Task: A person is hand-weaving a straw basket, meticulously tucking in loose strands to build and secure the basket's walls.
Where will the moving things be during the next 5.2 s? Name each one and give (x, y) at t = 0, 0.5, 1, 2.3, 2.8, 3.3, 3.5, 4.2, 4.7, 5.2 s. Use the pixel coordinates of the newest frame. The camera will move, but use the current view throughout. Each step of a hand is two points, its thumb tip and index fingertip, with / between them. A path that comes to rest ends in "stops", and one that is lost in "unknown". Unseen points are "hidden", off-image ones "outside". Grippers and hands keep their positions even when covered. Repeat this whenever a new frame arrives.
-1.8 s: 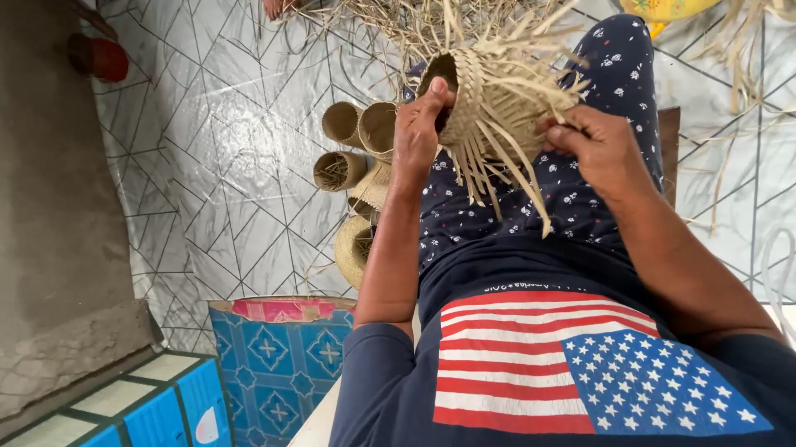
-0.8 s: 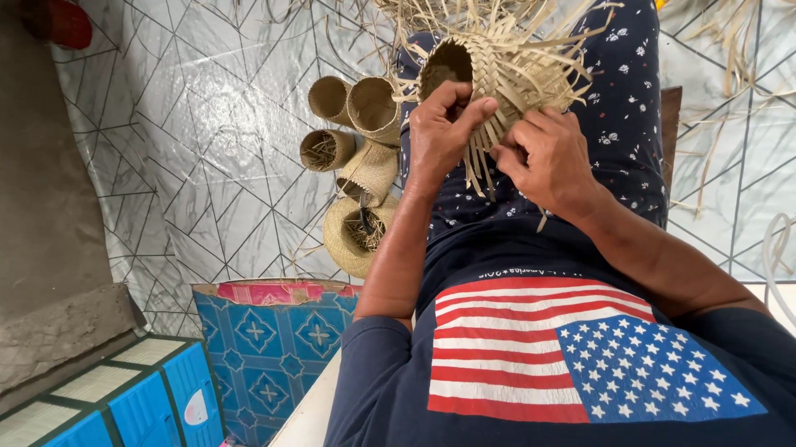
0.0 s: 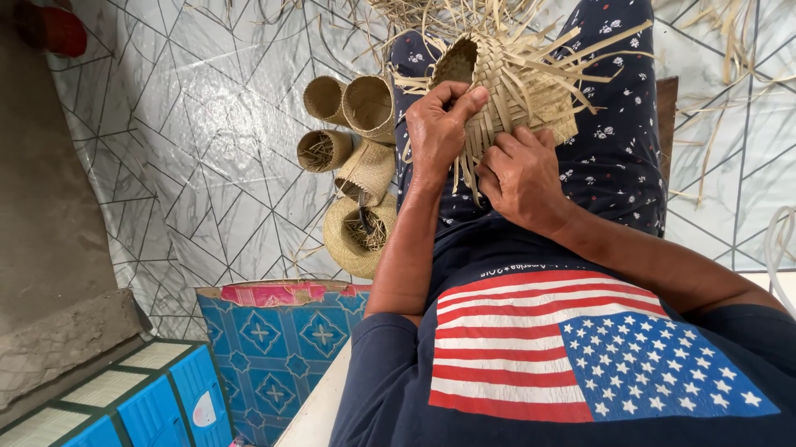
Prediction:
unfinished woven straw basket with loose strands: (507, 89) (516, 83) (507, 83) (510, 85) (515, 88) (509, 79) (505, 80) (512, 85) (492, 103) (505, 89)
left hand: (481, 93)/(478, 94) (480, 74)/(482, 91) (475, 95)/(478, 109) (482, 91)/(479, 90) (495, 87)/(485, 100) (454, 80)/(478, 87) (492, 106)/(483, 87) (491, 82)/(487, 84) (473, 142)/(501, 132) (477, 110)/(485, 112)
right hand: (480, 165)/(489, 168) (506, 134)/(515, 137) (500, 132)/(511, 140) (487, 159)/(498, 163) (484, 165)/(495, 169) (501, 146)/(501, 139) (496, 148)/(506, 149) (489, 158)/(495, 160) (499, 217)/(491, 209) (527, 125)/(533, 115)

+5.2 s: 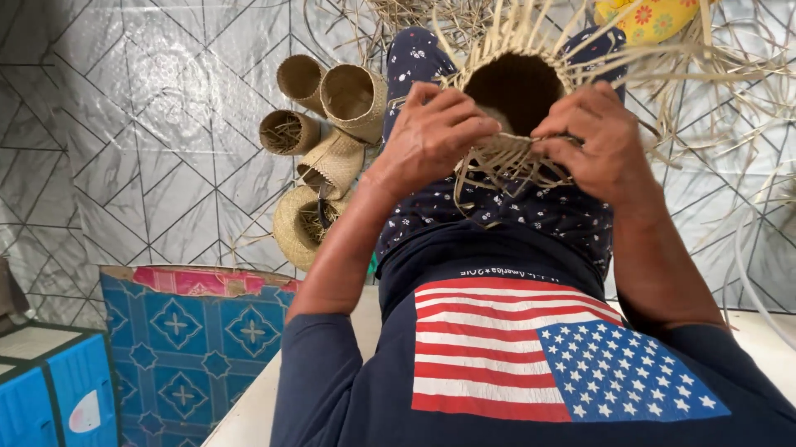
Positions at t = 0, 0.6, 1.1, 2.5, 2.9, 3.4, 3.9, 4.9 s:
unfinished woven straw basket with loose strands: (514, 107) (527, 99) (497, 98) (501, 93) (503, 84) stops
left hand: (487, 124)/(493, 126) (414, 77)/(413, 54) (487, 125)/(492, 101) (462, 115)/(461, 92) (460, 104)/(450, 77) (454, 96)/(439, 74) (477, 113)/(465, 89) (506, 121)/(484, 101)
right hand: (529, 143)/(535, 135) (597, 94)/(602, 80) (528, 111)/(526, 73) (502, 123)/(501, 118) (514, 122)/(503, 118) (505, 164)/(504, 182) (515, 125)/(513, 123) (496, 149)/(500, 154)

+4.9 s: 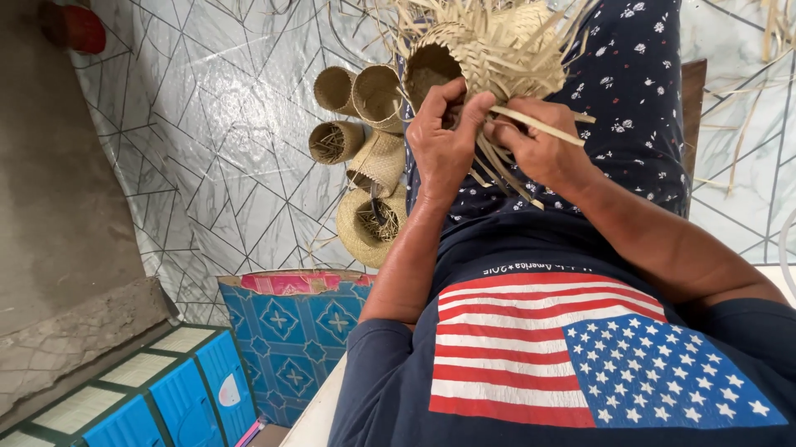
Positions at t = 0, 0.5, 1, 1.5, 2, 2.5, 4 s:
unfinished woven straw basket with loose strands: (485, 60) (497, 87) (492, 64) (488, 78) (491, 79) (500, 82) (493, 80)
left hand: (490, 100)/(467, 84) (479, 95)/(468, 95) (479, 90)/(476, 91) (461, 97)/(463, 81) (473, 91)/(470, 89) (470, 84)/(472, 91) (475, 95)/(472, 98)
right hand: (491, 130)/(496, 134) (485, 136)/(498, 163) (494, 141)/(497, 136) (497, 137)/(484, 142) (478, 151)/(489, 165) (476, 154)/(486, 164) (483, 156)/(490, 163)

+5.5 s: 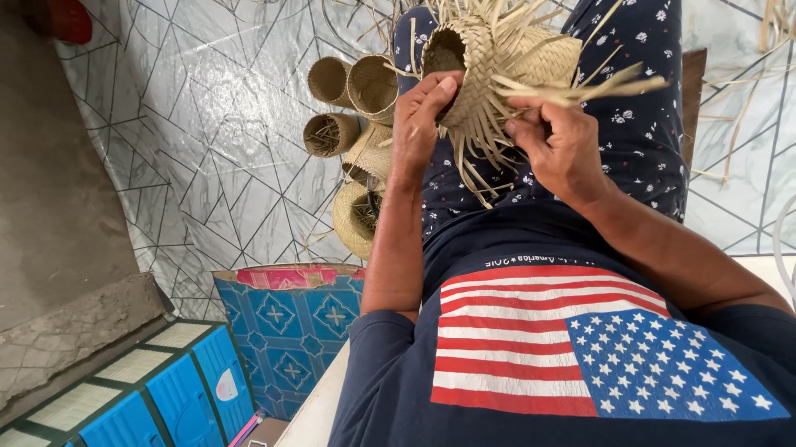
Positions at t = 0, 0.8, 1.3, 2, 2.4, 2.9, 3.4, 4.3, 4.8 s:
unfinished woven straw basket with loose strands: (500, 72) (494, 66) (497, 73) (495, 75) (495, 70) (496, 81) (507, 73) (518, 104) (774, 36)
left hand: (448, 85)/(467, 77) (455, 91)/(460, 71) (472, 87)/(466, 80) (451, 83)/(465, 86) (466, 90)/(469, 71) (483, 86)/(476, 83) (484, 68)/(481, 79) (488, 127)/(477, 99) (664, 122)/(716, 110)
right hand: (511, 127)/(510, 106) (494, 136)/(486, 124) (479, 145)/(488, 150) (489, 135)/(491, 133) (494, 137)/(493, 134) (481, 154)/(487, 158) (485, 143)/(485, 147) (544, 268)/(532, 259) outside/(778, 434)

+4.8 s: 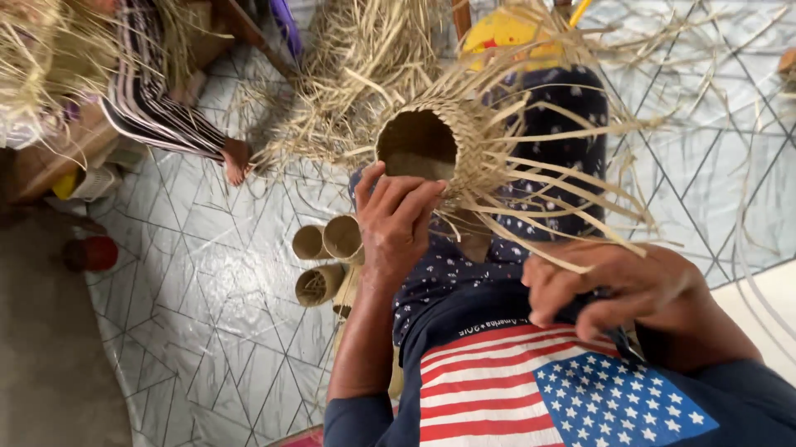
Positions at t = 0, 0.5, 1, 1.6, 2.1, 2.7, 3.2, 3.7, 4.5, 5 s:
unfinished woven straw basket with loose strands: (445, 151) (501, 144) (534, 158) (523, 126) (562, 140) (582, 184) (581, 197) (572, 176) (555, 199) (550, 193)
left hand: (437, 194)/(443, 182) (468, 164)/(469, 135) (473, 167)/(479, 137) (492, 172)/(499, 163) (515, 189)/(524, 179) (572, 235)/(595, 219) (595, 236)/(531, 161) (522, 171)/(531, 148) (527, 185)/(523, 187) (533, 188)/(526, 189)
right hand: (589, 337)/(546, 321) (677, 317)/(620, 304) (671, 294)/(636, 283) (729, 216)/(714, 203) (770, 188)/(776, 174) (619, 146)/(622, 122) (573, 152)/(569, 136) (592, 196)/(592, 192) (590, 185)/(579, 175) (576, 176)/(571, 168)

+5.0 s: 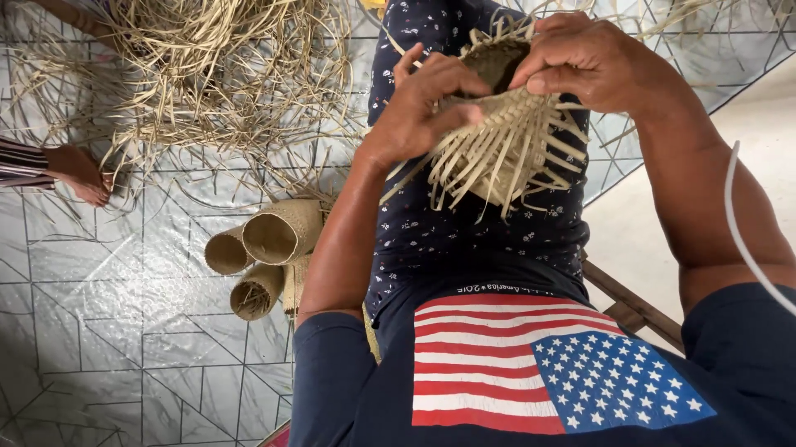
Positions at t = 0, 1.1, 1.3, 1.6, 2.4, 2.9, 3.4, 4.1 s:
unfinished woven straw basket with loose strands: (502, 119) (501, 69) (500, 77) (494, 83) (495, 85) (488, 87) stops
left hand: (484, 114)/(476, 116) (462, 108)/(461, 77) (456, 121)/(447, 76) (444, 130)/(436, 86) (438, 115)/(435, 87) (442, 103)/(441, 91) (434, 93)/(439, 104) (404, 88)/(440, 87)
right hand: (530, 96)/(525, 86) (530, 80)/(517, 87) (480, 118)/(484, 118) (464, 134)/(478, 130) (467, 141)/(482, 143) (466, 140)/(482, 158) (458, 155)/(469, 166) (481, 134)/(478, 132)

